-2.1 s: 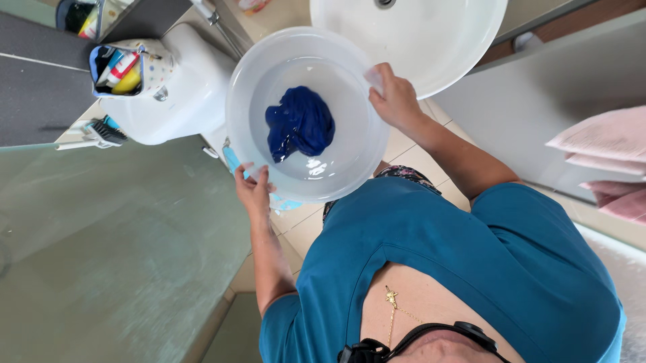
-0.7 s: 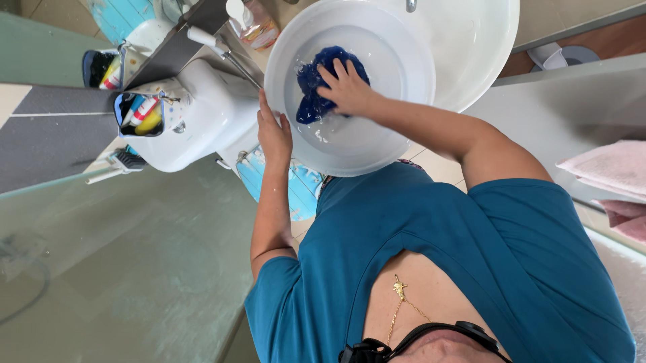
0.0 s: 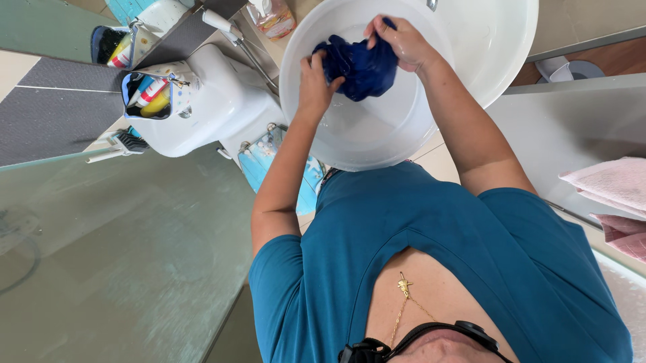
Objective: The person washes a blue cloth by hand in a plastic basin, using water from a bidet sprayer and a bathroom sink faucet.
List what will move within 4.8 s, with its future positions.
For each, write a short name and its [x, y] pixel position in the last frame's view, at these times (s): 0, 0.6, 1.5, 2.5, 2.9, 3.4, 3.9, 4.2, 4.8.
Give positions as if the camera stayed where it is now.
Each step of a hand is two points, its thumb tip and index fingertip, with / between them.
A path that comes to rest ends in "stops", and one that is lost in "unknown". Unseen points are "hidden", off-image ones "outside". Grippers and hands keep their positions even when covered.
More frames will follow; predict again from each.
dark blue cloth: [358, 68] [365, 92] [350, 76] [346, 76] [357, 85] [374, 86] [364, 86] [368, 76] [361, 75]
left hand: [345, 82]/[326, 53] [348, 88]/[329, 76] [334, 68]/[336, 54] [332, 72]/[337, 56] [351, 95]/[346, 86] [365, 101]/[357, 92] [374, 96]/[353, 68] [374, 90]/[364, 76] [339, 77]/[345, 71]
right hand: [372, 27]/[363, 37] [354, 79]/[366, 56] [356, 45]/[359, 45] [360, 66]/[359, 45] [355, 93]/[360, 73] [371, 102]/[371, 85] [360, 69]/[365, 66] [382, 43]/[376, 48] [365, 106]/[360, 75]

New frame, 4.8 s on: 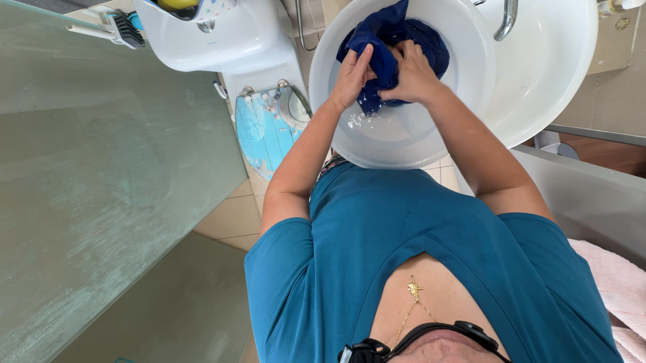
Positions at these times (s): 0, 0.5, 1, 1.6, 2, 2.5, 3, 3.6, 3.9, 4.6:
translucent white plastic basin: [402, 77] [402, 77] [402, 77] [402, 77] [382, 67] [386, 76] [387, 91] [381, 108] stops
dark blue cloth: [390, 54] [381, 58] [394, 58] [361, 56] [357, 56] [358, 67] [357, 78] [354, 98] stops
left hand: [368, 48]/[375, 43] [356, 42]/[361, 36] [382, 78]/[380, 79] [351, 70]/[336, 67] [331, 78]/[323, 68] [312, 82]/[308, 65] [313, 91]/[308, 75] [311, 115]/[306, 101] stops
right hand: [382, 89]/[387, 53] [407, 37]/[406, 35] [422, 25]/[427, 19] [366, 69]/[358, 37] [360, 75]/[353, 39] [414, 67]/[412, 38] [451, 87]/[435, 65] [432, 90]/[407, 67] [386, 121]/[362, 93] [413, 52]/[416, 14]

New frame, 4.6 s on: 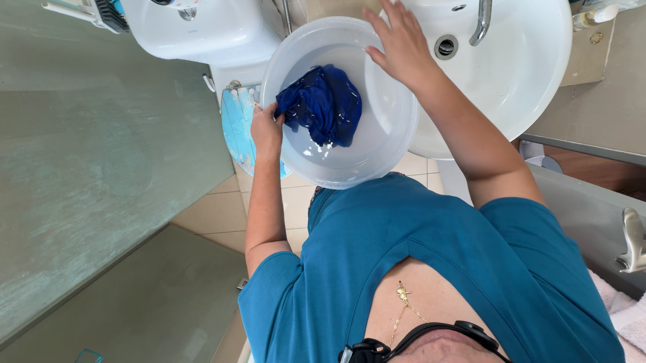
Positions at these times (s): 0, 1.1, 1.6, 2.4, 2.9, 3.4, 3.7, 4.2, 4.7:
translucent white plastic basin: [340, 102] [357, 75] stops
dark blue cloth: [321, 104] [343, 81] [344, 80] [343, 64] [355, 72] [351, 57] [343, 67] stops
left hand: [282, 115]/[276, 101] [312, 84]/[310, 74] [343, 83]/[349, 65] [334, 60]/[327, 45] [333, 55]/[337, 47] [302, 45]/[303, 32] [344, 77]/[336, 49] [348, 77]/[330, 70] [336, 69]/[334, 54]
right hand: [366, 52]/[364, 17] [383, 118]/[372, 94] [374, 124]/[374, 99] [365, 68]/[365, 45] [375, 47]/[380, 65] [403, 23]/[395, 32] [367, 68]/[361, 46] [362, 94]/[362, 62] [365, 62]/[366, 65]

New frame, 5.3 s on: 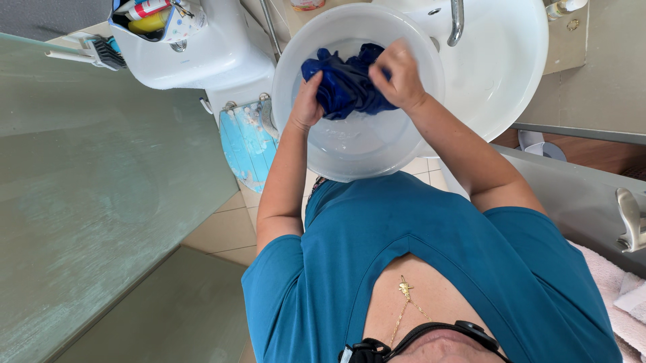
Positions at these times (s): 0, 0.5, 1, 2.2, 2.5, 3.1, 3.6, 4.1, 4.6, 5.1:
translucent white plastic basin: [358, 92] [358, 92] [358, 92] [356, 84] [351, 78] [354, 77] stops
dark blue cloth: [346, 83] [348, 73] [350, 76] [327, 91] [327, 83] [327, 94] stops
left hand: [318, 73]/[329, 67] [315, 74]/[320, 68] [354, 106]/[331, 82] [281, 101]/[271, 54] [281, 93]/[268, 44] [293, 85]/[276, 33] [296, 84]/[277, 30] [295, 85]/[277, 32] [295, 85]/[277, 30] [300, 80]/[275, 18]
right hand: [367, 76]/[376, 63] [404, 50]/[398, 40] [381, 85]/[385, 61] [342, 111]/[360, 77] [345, 117]/[352, 90] [345, 132]/[347, 106] [344, 135]/[346, 109] [344, 135]/[346, 110] [345, 135]/[346, 109] [343, 133]/[345, 105]

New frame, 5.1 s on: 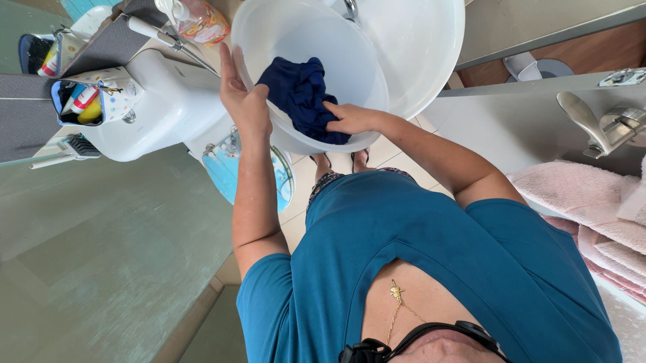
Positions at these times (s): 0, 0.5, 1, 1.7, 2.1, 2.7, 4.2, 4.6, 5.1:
translucent white plastic basin: [310, 71] [307, 68] [297, 67] [297, 66] [329, 67] [292, 85] [243, 157] [237, 154] [244, 154]
dark blue cloth: [302, 95] [297, 87] [301, 75] hidden hidden [300, 87] [258, 150] [252, 134] [252, 134]
white and chrome bidet sprayer: [157, 33] [157, 33] [157, 33] [157, 33] [157, 33] [157, 33] hidden hidden outside
left hand: [263, 91]/[222, 42] [266, 81]/[223, 22] [284, 76]/[248, 10] [327, 93]/[330, 34] [357, 98]/[379, 57] [281, 129]/[235, 94] [233, 187]/[206, 187] [221, 185]/[201, 182] [241, 183]/[223, 175]
right hand: [328, 128]/[324, 100] [321, 127]/[314, 97] [314, 123]/[306, 91] [314, 118]/[306, 105] [332, 116]/[322, 96] [314, 127]/[311, 93] [271, 166]/[262, 151] [262, 100]/[259, 94] outside

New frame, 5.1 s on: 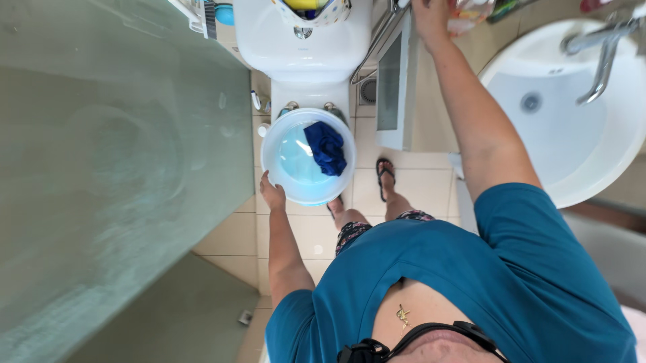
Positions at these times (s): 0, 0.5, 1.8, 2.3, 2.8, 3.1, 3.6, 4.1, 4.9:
white and chrome bidet sprayer: [406, 3] [386, 38] [373, 208] [368, 202] [352, 205] [334, 214] [330, 216] [323, 223] [337, 228]
left hand: [277, 182]/[265, 165] [319, 173]/[314, 162] [313, 155]/[318, 149] [317, 158]/[321, 152] [322, 156]/[326, 151] [326, 156]/[328, 150] [323, 165]/[324, 159] [332, 177]/[318, 159] [345, 186]/[343, 172]
right hand: outside [370, 40]/[376, 30] [320, 199]/[331, 177] [318, 193]/[335, 175] [320, 190]/[336, 171] [325, 187]/[333, 167] [327, 180]/[345, 164] [324, 181]/[332, 170] [346, 168]/[345, 171]

